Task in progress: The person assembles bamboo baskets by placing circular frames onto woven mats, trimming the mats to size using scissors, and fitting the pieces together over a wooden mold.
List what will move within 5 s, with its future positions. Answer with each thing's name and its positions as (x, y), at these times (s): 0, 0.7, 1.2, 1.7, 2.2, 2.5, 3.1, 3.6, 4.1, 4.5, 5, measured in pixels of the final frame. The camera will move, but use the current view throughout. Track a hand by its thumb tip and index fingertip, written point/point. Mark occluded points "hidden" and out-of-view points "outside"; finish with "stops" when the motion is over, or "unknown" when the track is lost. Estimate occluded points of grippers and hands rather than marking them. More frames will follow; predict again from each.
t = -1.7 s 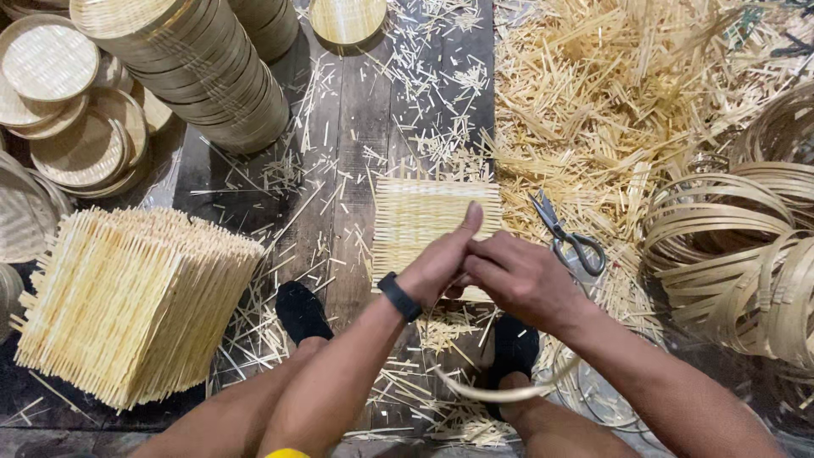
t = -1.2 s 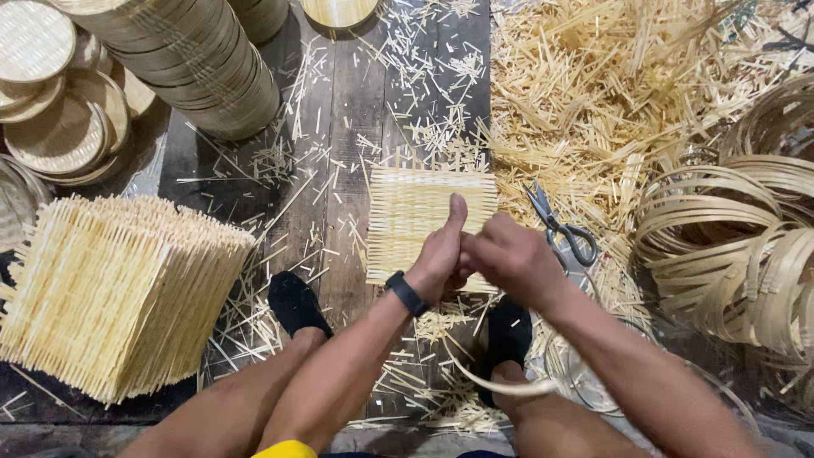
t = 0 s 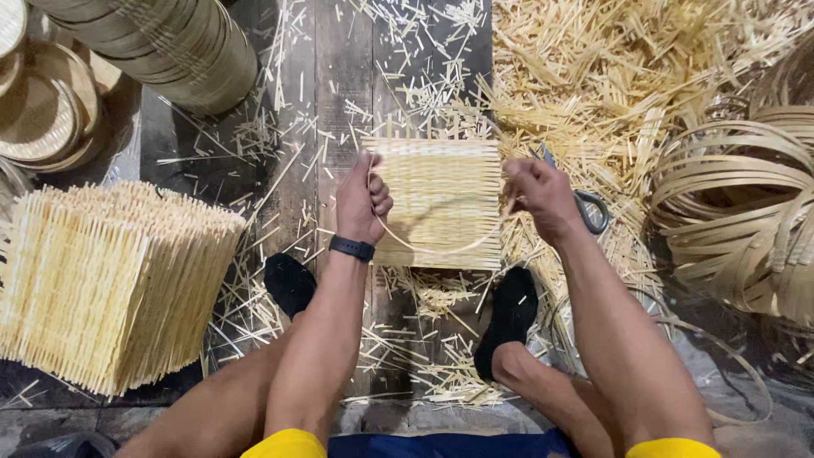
woven bamboo mat: (435, 204) (435, 204) (435, 204) (435, 204) (439, 190) (460, 174) (456, 186) (462, 181) (447, 210) (459, 193) (462, 199)
large metal scissors: (575, 198) (575, 198) (575, 198) (575, 198) (575, 198) (575, 198) (575, 198) (575, 198) (561, 199) (592, 256) (588, 146)
round wooden mold: hidden hidden hidden hidden hidden hidden hidden (437, 201) (428, 215) (441, 209) (443, 216)
left hand: (368, 157)/(376, 171) (379, 204)/(371, 198) (379, 207)/(373, 203) (380, 215)/(375, 211) (418, 180)/(412, 166) (440, 155)/(441, 152) (441, 147)/(435, 154) (447, 168)/(442, 143) (408, 247)/(407, 228) (464, 219)/(437, 179) (469, 225)/(414, 190)
right hand: (514, 170)/(505, 176) (486, 199)/(492, 193) (486, 199)/(494, 192) (487, 204)/(493, 200) (413, 257)/(421, 214) (417, 258)/(419, 215) (458, 146)/(461, 170) (602, 175)/(609, 178) (564, 236)/(586, 216) (587, 274)/(587, 271) (582, 170)/(598, 182)

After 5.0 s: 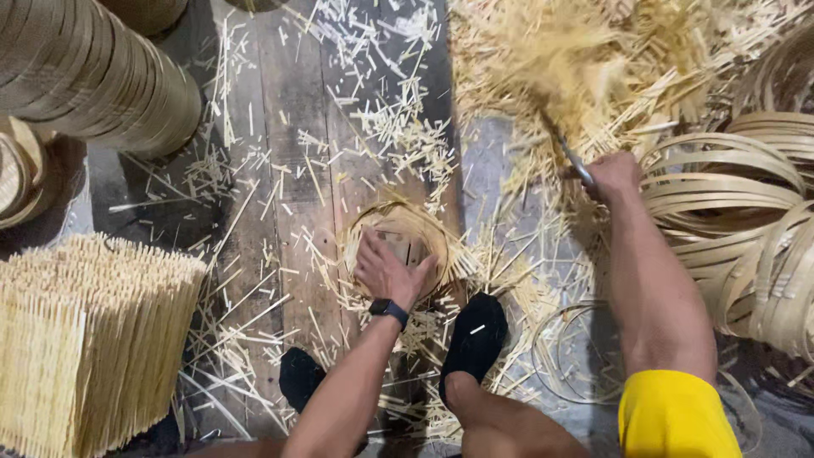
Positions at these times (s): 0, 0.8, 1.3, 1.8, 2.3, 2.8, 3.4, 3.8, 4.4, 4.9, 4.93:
large metal scissors: (568, 153) (471, 273) (483, 239) (494, 227) (488, 225) (472, 215) (471, 225) (474, 230) (458, 225) (468, 226) (470, 226)
round wooden mold: (401, 251) (405, 248) (415, 246) (419, 246) (418, 245) (418, 248) (398, 252) (405, 255) (409, 264) stops
left hand: (431, 257)/(366, 225) (424, 269)/(385, 212) (444, 260)/(396, 214) (437, 271)/(419, 211) (436, 270)/(395, 213) (403, 279)/(412, 219) (427, 268)/(366, 226) (415, 284)/(386, 219) (395, 278)/(423, 227) (421, 292)/(408, 226) (417, 293)/(410, 227)
right hand: (562, 179)/(582, 191) (456, 288)/(469, 301) (499, 258)/(518, 252) (508, 239)/(529, 229) (495, 239)/(523, 226) (493, 230)/(512, 216) (486, 240)/(506, 225) (485, 235)/(500, 234) (478, 238)/(496, 223) (487, 235)/(505, 223) (489, 236)/(507, 223)

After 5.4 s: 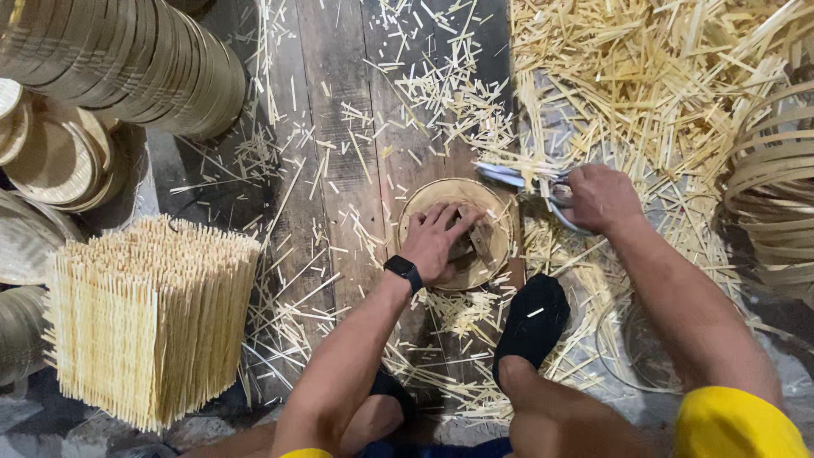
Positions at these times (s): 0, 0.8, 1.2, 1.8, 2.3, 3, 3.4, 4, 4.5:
bamboo hoop: (455, 234) (476, 236) (490, 235) (479, 252) (477, 231) (465, 242) (416, 236) outside outside
woven bamboo mat: (455, 234) (476, 236) (490, 235) (479, 252) (477, 231) (465, 242) (413, 236) outside outside
large metal scissors: (537, 182) (602, 161) stops
round wooden mold: (459, 235) (469, 245) (477, 252) (473, 245) (467, 215) (473, 223) (484, 229) (503, 226) (434, 222)
left hand: (447, 270)/(477, 214) (439, 183)/(431, 191) (465, 189)/(460, 191) (422, 239)/(416, 237) (441, 253)/(448, 249) (431, 227)/(426, 201) (380, 212)/(387, 206) (386, 167)/(395, 178) (333, 216)/(314, 194)
right hand: (551, 202)/(576, 189) (543, 218)/(546, 211) (516, 218)/(527, 222) (523, 250)/(526, 251) (516, 251)/(515, 253) (476, 240)/(497, 208) (519, 226)/(502, 213) (549, 235)/(522, 220) (481, 231)/(479, 227)

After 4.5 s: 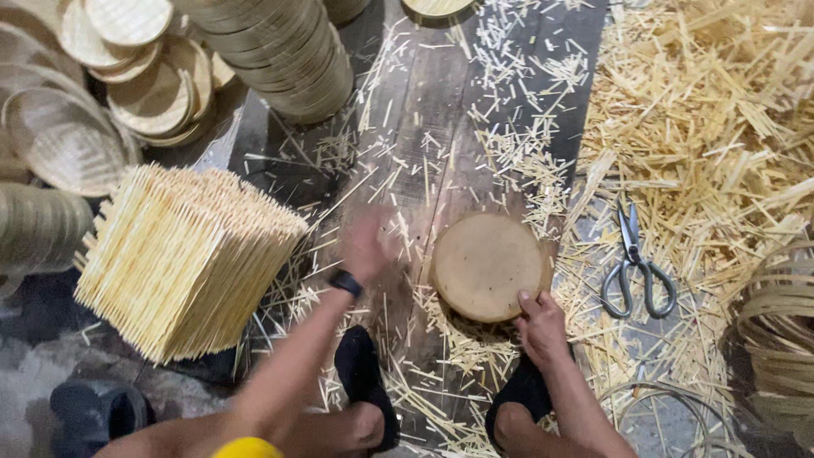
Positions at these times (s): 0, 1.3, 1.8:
round wooden mold: (488, 267) (461, 261) (461, 261)
woven bamboo mat: hidden (163, 230) (343, 179)
left hand: (398, 234)/(389, 209) (228, 260)/(218, 241) (329, 254)/(344, 235)
right hand: (521, 291)/(517, 287) (502, 309)/(496, 319) (561, 289)/(541, 284)

